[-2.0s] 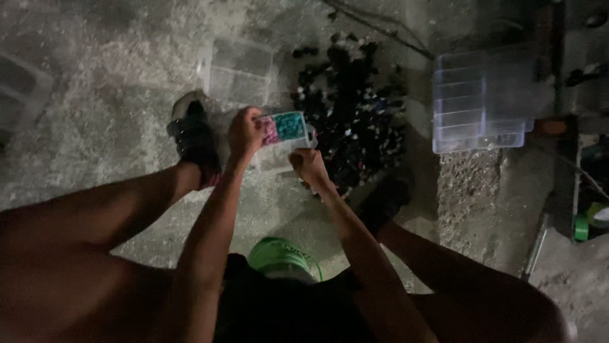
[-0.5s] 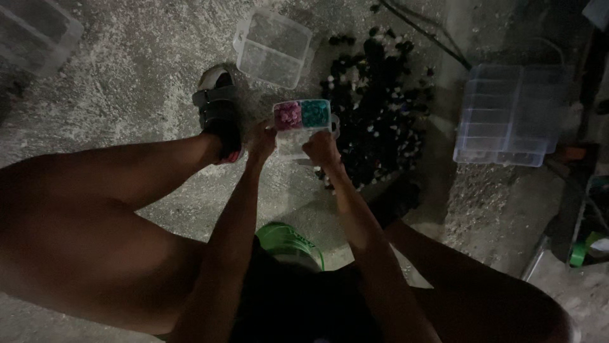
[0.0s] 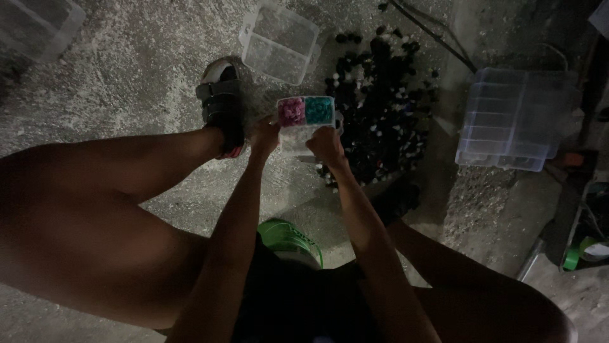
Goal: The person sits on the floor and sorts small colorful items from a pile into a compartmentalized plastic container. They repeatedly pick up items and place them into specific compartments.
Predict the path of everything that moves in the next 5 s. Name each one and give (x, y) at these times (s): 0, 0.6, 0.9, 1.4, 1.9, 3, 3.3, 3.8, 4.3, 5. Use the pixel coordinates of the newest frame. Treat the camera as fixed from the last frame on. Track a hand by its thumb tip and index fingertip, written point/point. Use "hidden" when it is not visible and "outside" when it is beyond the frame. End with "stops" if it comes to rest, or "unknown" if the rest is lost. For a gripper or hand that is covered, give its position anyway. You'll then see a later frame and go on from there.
small clear compartment box with pink and teal pieces: (306, 126) (306, 125) (306, 125) (306, 125) (307, 126) (306, 127) (306, 126) (301, 117) (305, 110) (313, 119)
left hand: (286, 114)/(279, 107) (283, 116)/(281, 108) (284, 117)/(280, 107) (282, 118)/(281, 113) (284, 115)/(282, 109) (282, 114)/(282, 105) (284, 114)/(276, 103) (282, 111)/(279, 112) (279, 105)/(277, 108) (251, 118)/(267, 110)
right hand: (308, 141)/(314, 141) (312, 141)/(317, 144) (314, 142)/(317, 144) (307, 137)/(314, 141) (315, 144)/(315, 145) (300, 139)/(309, 139) (296, 138)/(308, 137) (335, 132)/(334, 133) (360, 137)/(357, 138) (365, 121)/(368, 116)

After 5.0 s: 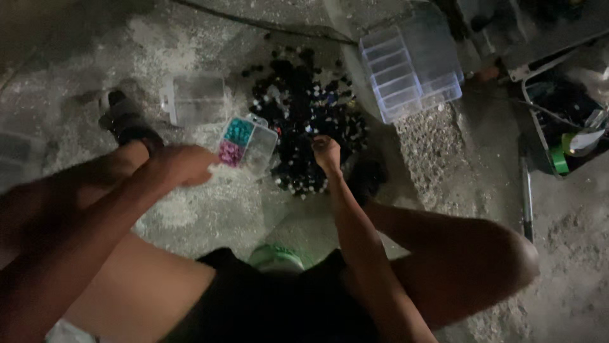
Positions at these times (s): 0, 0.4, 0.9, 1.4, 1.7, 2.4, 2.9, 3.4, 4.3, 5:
left hand: (203, 173)/(218, 161) (230, 171)/(235, 164) (209, 200)/(210, 194) (212, 196)/(216, 191) (223, 192)/(228, 190) (225, 203)/(228, 200) (275, 124)/(274, 125) (299, 106)/(297, 111) (272, 145)/(270, 146) (258, 118)/(257, 111)
right hand: (309, 134)/(310, 129) (333, 127)/(332, 121) (336, 128)/(336, 129) (311, 131)/(302, 133) (290, 138)/(295, 147) (296, 125)/(289, 119) (309, 127)/(304, 127) (322, 141)/(314, 147) (264, 151)/(270, 161) (284, 145)/(290, 158)

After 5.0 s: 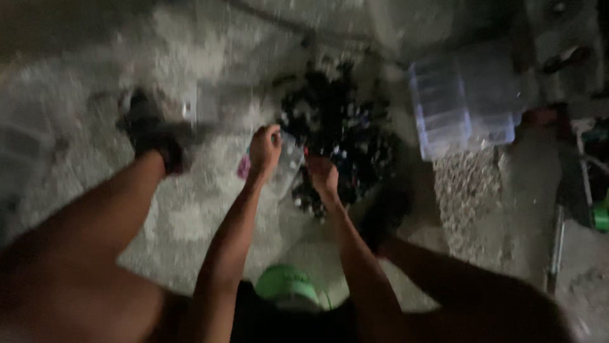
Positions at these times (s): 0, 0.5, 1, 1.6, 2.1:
left hand: (282, 124)/(282, 116) (290, 108)/(289, 108) (288, 108)/(287, 110) (287, 151)/(288, 148) (281, 150)/(290, 135)
right hand: (305, 153)/(309, 166) (316, 150)/(316, 151) (318, 151)/(317, 149) (308, 125)/(309, 125) (304, 116)/(292, 103)

